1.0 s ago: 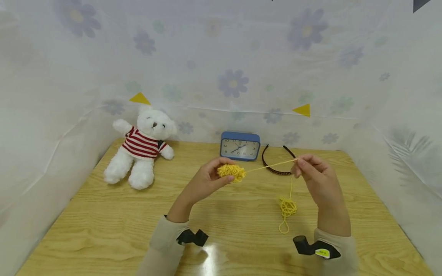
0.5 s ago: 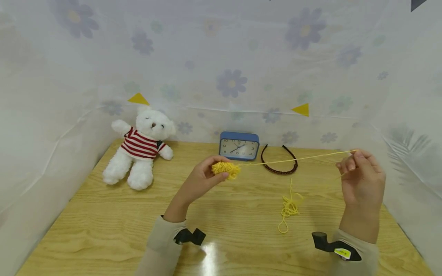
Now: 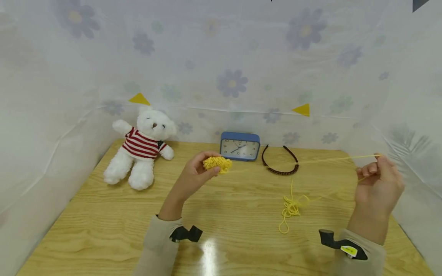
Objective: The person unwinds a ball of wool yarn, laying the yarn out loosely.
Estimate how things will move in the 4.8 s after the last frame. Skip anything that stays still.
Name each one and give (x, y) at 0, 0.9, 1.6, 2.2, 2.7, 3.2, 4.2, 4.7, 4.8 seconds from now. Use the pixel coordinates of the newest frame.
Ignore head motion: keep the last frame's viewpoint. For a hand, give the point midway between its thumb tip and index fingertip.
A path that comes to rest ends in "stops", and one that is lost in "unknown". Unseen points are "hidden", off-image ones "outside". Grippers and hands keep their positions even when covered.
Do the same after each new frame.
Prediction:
yellow wool yarn ball: (218, 164) (217, 163) (226, 167) (228, 167) (224, 166) (224, 169) (216, 163) (218, 164) (219, 165)
left hand: (222, 163) (221, 161) (232, 167) (232, 167) (228, 164) (230, 166) (220, 158) stops
right hand: (381, 157) (324, 164) (273, 183) (249, 190) (286, 173) (326, 159) (379, 158) (354, 158) (343, 159)

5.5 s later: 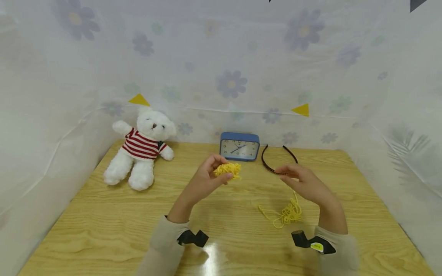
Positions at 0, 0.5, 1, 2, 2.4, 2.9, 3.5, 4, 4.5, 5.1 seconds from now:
left hand: (232, 169) (238, 173) (234, 169) (230, 166) (229, 166) (229, 166) (234, 169) (240, 177) (239, 177) (233, 166)
right hand: (279, 175) (249, 179) (254, 189) (339, 155) (375, 155) (365, 154) (304, 173) (270, 176) (239, 191) (270, 183)

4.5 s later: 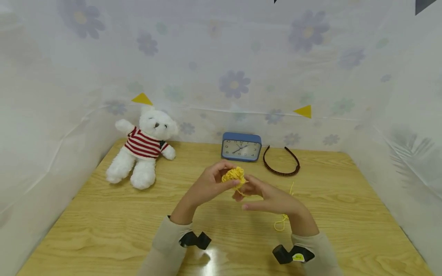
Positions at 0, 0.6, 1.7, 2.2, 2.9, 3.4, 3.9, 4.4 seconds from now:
yellow wool yarn ball: (234, 176) (233, 173) (221, 159) (214, 155) (217, 156) (231, 169) (238, 173) (235, 172)
left hand: (241, 177) (235, 165) (223, 157) (216, 152) (218, 153) (237, 167) (241, 173) (238, 170)
right hand: (241, 191) (273, 183) (333, 167) (370, 160) (381, 160) (313, 164) (255, 174) (269, 172)

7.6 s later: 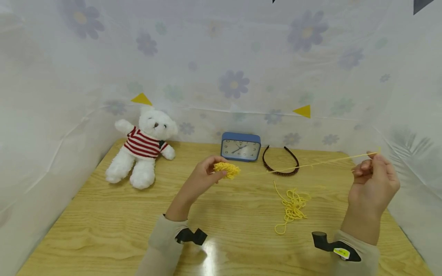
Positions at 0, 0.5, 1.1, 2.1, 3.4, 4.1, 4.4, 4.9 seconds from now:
yellow wool yarn ball: (227, 169) (230, 169) (236, 176) (228, 177) (225, 167) (241, 179) (236, 173) (230, 169)
left hand: (230, 167) (232, 168) (239, 177) (233, 167) (232, 165) (243, 175) (239, 171) (233, 168)
right hand: (373, 154) (300, 181) (265, 183) (317, 159) (301, 174) (254, 178) (254, 188) (324, 156)

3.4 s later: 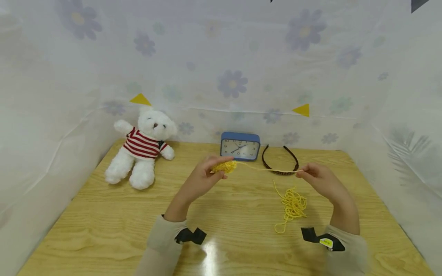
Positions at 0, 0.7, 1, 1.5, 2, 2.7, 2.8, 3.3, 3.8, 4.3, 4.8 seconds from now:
yellow wool yarn ball: (224, 167) (240, 179) (236, 173) (229, 169) (223, 166) (226, 167) (228, 170) (235, 176) (238, 178) (236, 175) (233, 174)
left hand: (231, 165) (242, 175) (238, 171) (233, 168) (228, 165) (229, 167) (231, 168) (238, 174) (242, 175) (239, 173) (236, 172)
right hand: (300, 173) (253, 178) (253, 188) (323, 155) (371, 156) (300, 180) (294, 185) (271, 191) (247, 180) (261, 182) (319, 154)

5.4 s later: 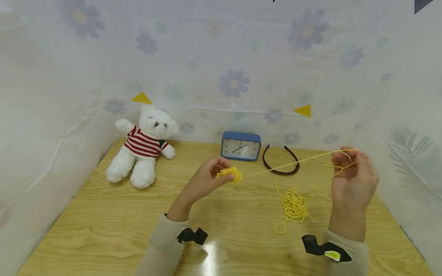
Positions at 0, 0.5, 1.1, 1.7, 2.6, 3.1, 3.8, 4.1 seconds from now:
yellow wool yarn ball: (230, 174) (230, 171) (236, 178) (239, 183) (236, 181) (231, 174) (227, 165) (227, 167)
left hand: (235, 172) (233, 170) (239, 175) (245, 182) (243, 178) (237, 171) (230, 165) (231, 167)
right hand: (356, 152) (356, 150) (282, 185) (260, 178) (267, 179) (306, 160) (343, 151) (356, 153)

